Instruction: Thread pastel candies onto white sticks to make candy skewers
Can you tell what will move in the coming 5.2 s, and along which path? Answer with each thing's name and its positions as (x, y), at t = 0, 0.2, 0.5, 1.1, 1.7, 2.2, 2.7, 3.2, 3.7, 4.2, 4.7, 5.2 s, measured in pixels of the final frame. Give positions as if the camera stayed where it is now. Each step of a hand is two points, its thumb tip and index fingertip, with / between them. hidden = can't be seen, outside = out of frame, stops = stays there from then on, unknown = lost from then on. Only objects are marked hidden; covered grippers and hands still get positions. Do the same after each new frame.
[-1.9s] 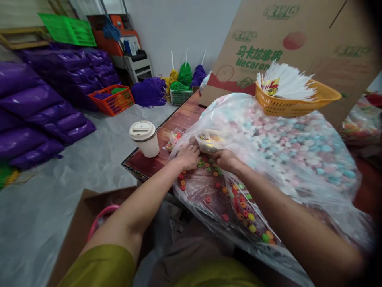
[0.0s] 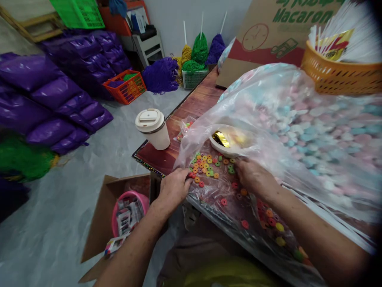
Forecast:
loose bunch of white sticks: (331, 219) (331, 219) (331, 219) (331, 219) (331, 219) (331, 219) (345, 244) (360, 238) (339, 228) (359, 240) (356, 237) (345, 229)
handful of colorful ring candies: (270, 221) (270, 221) (268, 218) (266, 214) (263, 219) stops
left hand: (191, 180)/(191, 176) (190, 179)/(191, 178) (193, 187)/(195, 188) (200, 180)/(203, 178) (229, 162)/(229, 155) (227, 171)/(225, 170) (243, 202)/(238, 200) (274, 209)/(271, 200) (282, 212)/(276, 210) (328, 215)/(326, 213) (306, 224)/(301, 219) (308, 227)/(302, 221)
right hand: (237, 168)/(233, 170) (227, 169)/(224, 170) (209, 167)/(208, 170) (275, 213)/(282, 224) (261, 156)/(259, 161) (276, 176)/(270, 177) (318, 208)/(298, 203) (327, 249)/(323, 246) (350, 248)/(328, 231) outside (365, 277)/(340, 263) outside

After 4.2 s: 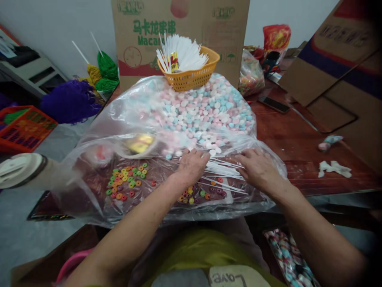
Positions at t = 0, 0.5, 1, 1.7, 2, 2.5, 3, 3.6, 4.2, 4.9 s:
loose bunch of white sticks: (222, 169) (221, 168) (215, 167) (215, 173) stops
handful of colorful ring candies: (198, 194) (198, 194) (198, 194) (184, 191) (180, 191) hidden hidden hidden hidden hidden
left hand: (203, 166)/(204, 164) (194, 179)/(195, 176) (196, 179)/(196, 177) (149, 219)/(148, 206) (140, 220)/(143, 215) (133, 216)/(137, 215) (149, 194)/(145, 197) (143, 203)/(142, 208) (91, 144)/(87, 143) unknown
right hand: (237, 169)/(233, 165) (227, 187)/(222, 188) (235, 170)/(231, 170) (198, 213)/(189, 188) (186, 206)/(176, 188) (156, 203)/(160, 204) (163, 205)/(163, 194) (181, 217)/(167, 201) (180, 205)/(177, 202) (178, 202)/(174, 200)

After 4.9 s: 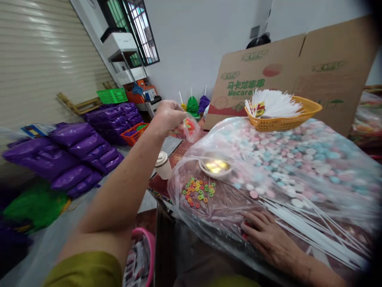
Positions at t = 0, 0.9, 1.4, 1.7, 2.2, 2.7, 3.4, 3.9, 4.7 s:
small clear bag of ring candies: hidden (236, 207) (228, 204) (227, 205) (229, 200) (224, 202) (227, 197) stops
loose bunch of white sticks: (310, 231) (310, 231) (310, 231) (310, 231) (310, 231) (310, 231) (342, 230) (334, 227) (311, 220)
right hand: (249, 235)/(243, 230) (273, 205)/(273, 207) (230, 189)/(230, 194) (226, 198)/(224, 201) (270, 212)/(270, 209) (233, 196)/(239, 208) (282, 204)/(280, 207) (280, 192)/(274, 189) (353, 229)/(348, 232)

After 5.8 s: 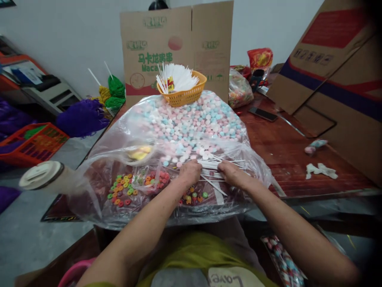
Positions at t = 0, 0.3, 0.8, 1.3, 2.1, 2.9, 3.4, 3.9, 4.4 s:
loose bunch of white sticks: (212, 167) (216, 168) (208, 170) (204, 173) stops
handful of colorful ring candies: (193, 196) (193, 196) (193, 196) (190, 197) (208, 192) hidden hidden hidden hidden
left hand: (200, 170)/(200, 172) (200, 168)/(200, 169) (177, 198)/(180, 193) (171, 205)/(169, 205) (130, 194)/(133, 193) (138, 179)/(139, 177) (140, 184)/(140, 182) (132, 180)/(134, 178) (139, 181)/(139, 177)
right hand: (223, 172)/(221, 174) (236, 174)/(233, 176) (209, 174)/(211, 178) (197, 194)/(195, 192) (196, 180)/(195, 184) (198, 196)/(199, 193) (204, 188)/(207, 187) (164, 163)/(165, 165) (156, 171)/(154, 173)

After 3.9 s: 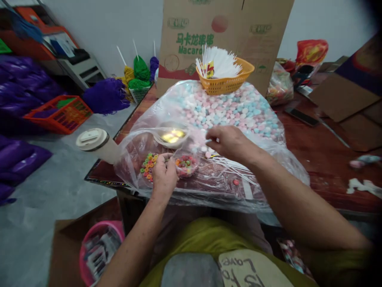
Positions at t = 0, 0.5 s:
right hand: (206, 148)/(205, 151) (204, 153)/(199, 156)

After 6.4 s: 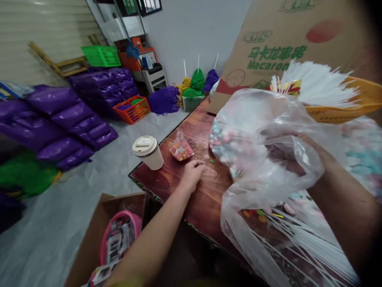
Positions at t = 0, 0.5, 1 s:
large clear bag of pastel candies: (286, 159) (288, 163) (290, 168)
left hand: (205, 165)/(205, 165) (196, 143)/(194, 147) (167, 123)/(168, 121)

